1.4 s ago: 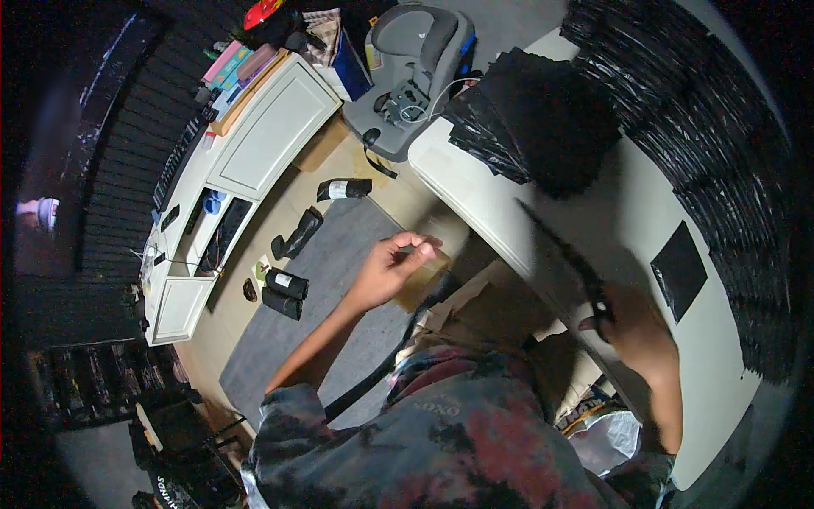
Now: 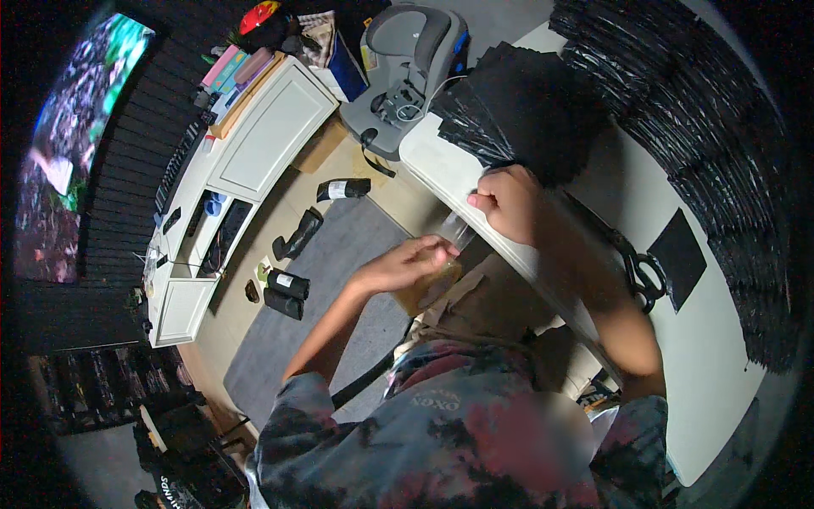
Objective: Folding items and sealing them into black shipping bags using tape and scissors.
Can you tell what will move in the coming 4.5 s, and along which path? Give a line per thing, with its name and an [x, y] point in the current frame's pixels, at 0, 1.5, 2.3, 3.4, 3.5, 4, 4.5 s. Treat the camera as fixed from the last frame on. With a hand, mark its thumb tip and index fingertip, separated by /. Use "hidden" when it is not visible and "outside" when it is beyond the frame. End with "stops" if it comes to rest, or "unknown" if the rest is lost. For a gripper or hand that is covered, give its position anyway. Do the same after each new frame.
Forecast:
roll of clear packing tape: [426, 285] [428, 278] [427, 278] [430, 280] [430, 280] [429, 283] [445, 293]
large black scissors: [623, 252] [623, 252] [625, 253] [535, 288] [534, 284] [524, 271] [626, 247]
left hand: [448, 259]/[456, 256] [434, 228]/[448, 240] [432, 231]/[438, 243] [434, 230]/[439, 248] [433, 231]/[439, 248] [433, 235]/[439, 252] [451, 262]/[451, 272]
right hand: [473, 199]/[488, 203] [464, 252]/[469, 199] [643, 294]/[653, 270] [570, 340]/[566, 338] [567, 332]/[562, 331] [537, 318]/[543, 310] [645, 305]/[643, 281]

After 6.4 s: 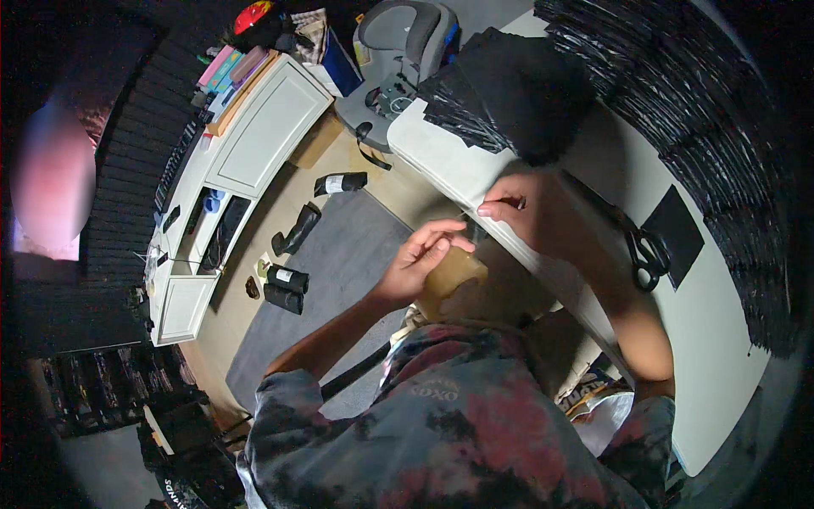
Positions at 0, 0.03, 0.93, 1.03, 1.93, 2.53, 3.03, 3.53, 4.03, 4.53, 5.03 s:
roll of clear packing tape: [452, 284] [452, 284] [454, 277] [456, 276] [436, 289] [429, 293] [431, 294] stops
left hand: [444, 242]/[463, 229] [444, 243]/[464, 229] [451, 253]/[461, 229] [451, 253]/[462, 229] [440, 247]/[453, 251] [438, 245]/[447, 260] [436, 242]/[433, 249] stops
right hand: [484, 209]/[490, 209] [485, 209]/[490, 209] [480, 215]/[494, 229] [479, 221]/[488, 234] [488, 198]/[494, 198] [482, 195]/[488, 191] [482, 194]/[491, 190] [484, 195]/[491, 192] [483, 194]/[492, 190] [486, 189]/[491, 185] [504, 183]/[517, 171]

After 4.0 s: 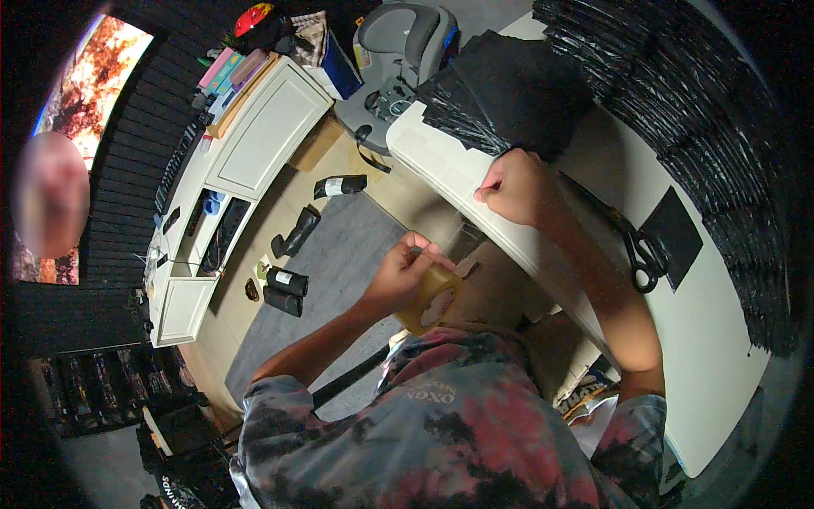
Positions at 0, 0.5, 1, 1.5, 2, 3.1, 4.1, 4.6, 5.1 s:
large black scissors: [627, 230] [627, 230] [627, 230] [627, 230] [613, 217] [599, 277] [533, 276] [527, 267] [623, 229]
left hand: [435, 246]/[432, 250] [435, 244]/[431, 250] [439, 246]/[435, 249] [443, 253]/[432, 249] [442, 254]/[443, 245] [436, 245]/[447, 261] stops
right hand: [481, 196]/[490, 192] [484, 192]/[490, 188] [503, 185]/[515, 173] [479, 270]/[473, 206] [630, 244]/[630, 227] [598, 358]/[604, 331] [539, 326]/[565, 330] [531, 321]/[563, 323] [622, 280]/[634, 268]

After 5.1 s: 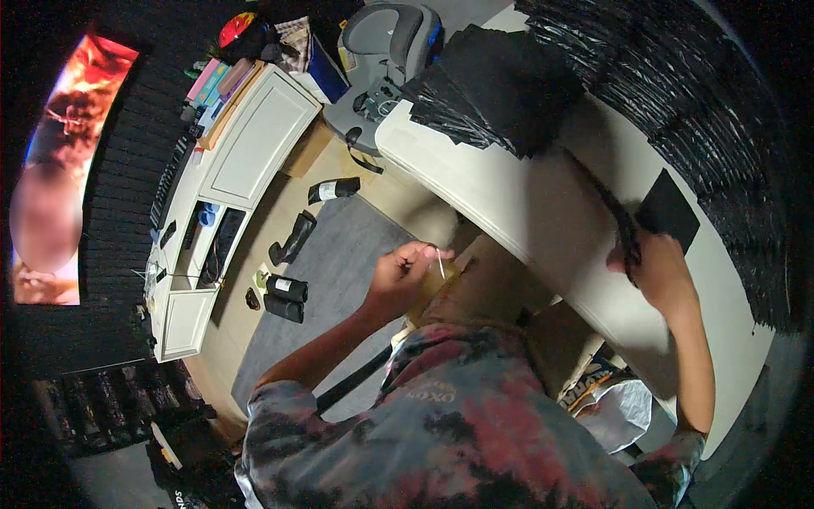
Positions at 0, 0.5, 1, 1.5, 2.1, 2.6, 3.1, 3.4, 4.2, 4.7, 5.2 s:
roll of clear packing tape: [432, 289] [452, 294] [467, 293] [456, 301] [454, 302] [451, 304] [451, 304] [454, 305] [446, 319] [447, 319] [452, 307]
left hand: [431, 251]/[442, 263] [443, 263]/[453, 275] [482, 317]/[478, 273] [458, 269]/[471, 282] [458, 266]/[469, 279] [457, 265]/[465, 281] [458, 268]/[462, 282] [460, 265]/[467, 281] [456, 269]/[460, 286] [464, 276]/[464, 287] [459, 265]/[465, 273]
right hand: [620, 266]/[632, 253] [492, 255]/[499, 257] [500, 286]/[500, 280] [501, 209]/[519, 210] [498, 207]/[517, 206] [495, 205]/[513, 192] [526, 238]/[535, 211] [491, 278]/[494, 211] [506, 266]/[500, 213] [522, 259]/[514, 218] [646, 261]/[647, 233]

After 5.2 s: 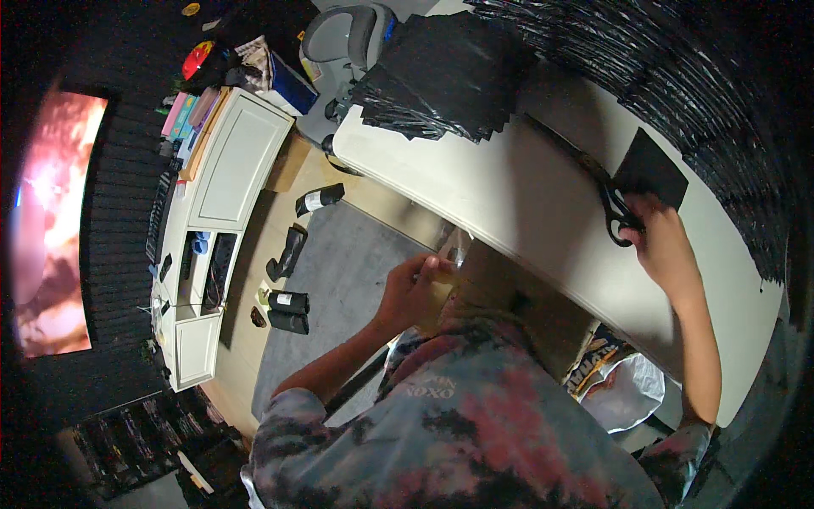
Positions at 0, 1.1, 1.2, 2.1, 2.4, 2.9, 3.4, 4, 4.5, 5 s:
roll of clear packing tape: [435, 303] [436, 307] [436, 308] [434, 309] [446, 304] [466, 300] [463, 320] [452, 322] stops
large black scissors: [600, 179] [543, 290] [537, 286] [572, 196] [590, 164] stops
left hand: [436, 260]/[445, 267] [428, 256]/[436, 277] [428, 256]/[437, 277] [431, 276]/[442, 268] [434, 274]/[448, 257] [489, 323]/[477, 270] [468, 303]/[472, 293] [469, 285]/[471, 288] stops
right hand: [633, 229]/[630, 199] [587, 339]/[581, 330] [581, 334]/[575, 327] [594, 254]/[595, 230] [539, 217]/[539, 187] [490, 280]/[493, 267] [499, 226]/[519, 227] [494, 216]/[515, 218] [497, 218]/[516, 216] [500, 209]/[525, 203]

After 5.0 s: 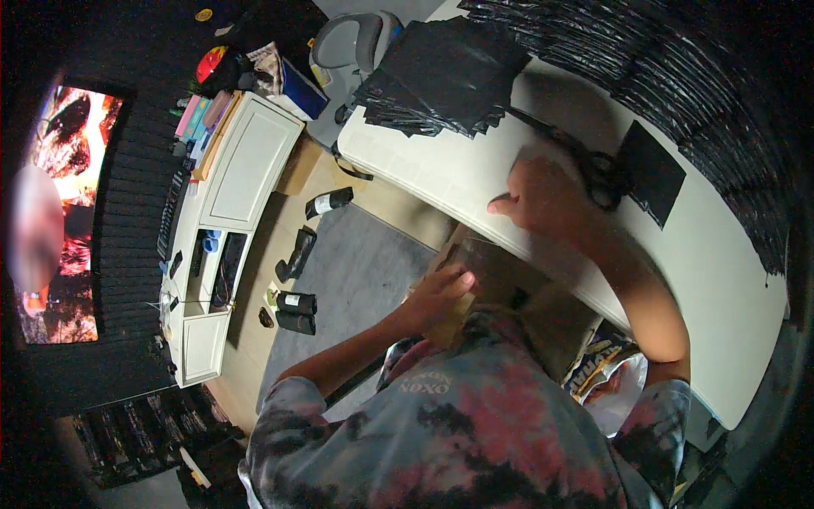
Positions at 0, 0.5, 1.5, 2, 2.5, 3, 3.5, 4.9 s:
roll of clear packing tape: [450, 318] [450, 317] [450, 308] [452, 306] [458, 308] [461, 310] [461, 312] [491, 292]
large black scissors: [580, 151] [580, 151] [577, 151] [613, 157] [574, 306] [560, 281] [555, 277] [580, 141]
left hand: [466, 277]/[473, 287] [473, 284]/[475, 286] [474, 284]/[470, 283] [472, 283]/[478, 274] [457, 266]/[480, 253] [459, 264]/[480, 247] [457, 271]/[477, 250] [513, 322]/[505, 262]
right hand: [496, 203]/[520, 197] [497, 274]/[486, 220] [598, 184]/[593, 157] [614, 256]/[604, 215] [616, 362]/[615, 342] [599, 327]/[595, 310] [580, 329]/[589, 306] [525, 236]/[534, 234]

